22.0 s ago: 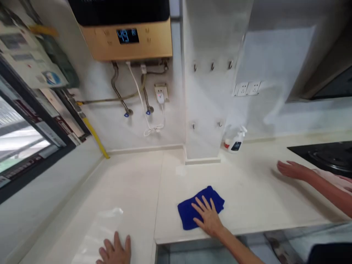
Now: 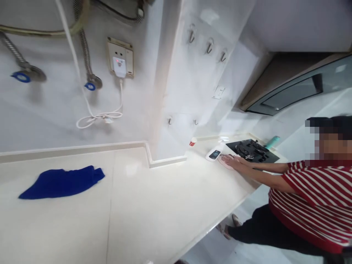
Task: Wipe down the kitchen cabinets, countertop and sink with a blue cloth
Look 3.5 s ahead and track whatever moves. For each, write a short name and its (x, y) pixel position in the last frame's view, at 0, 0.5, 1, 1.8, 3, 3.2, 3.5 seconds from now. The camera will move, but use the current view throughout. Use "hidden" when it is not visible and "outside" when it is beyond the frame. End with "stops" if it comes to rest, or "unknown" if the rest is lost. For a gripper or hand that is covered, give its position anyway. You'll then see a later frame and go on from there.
blue cloth: (63, 183) (63, 183) (63, 183) (80, 216) (112, 171) (85, 175) (34, 201)

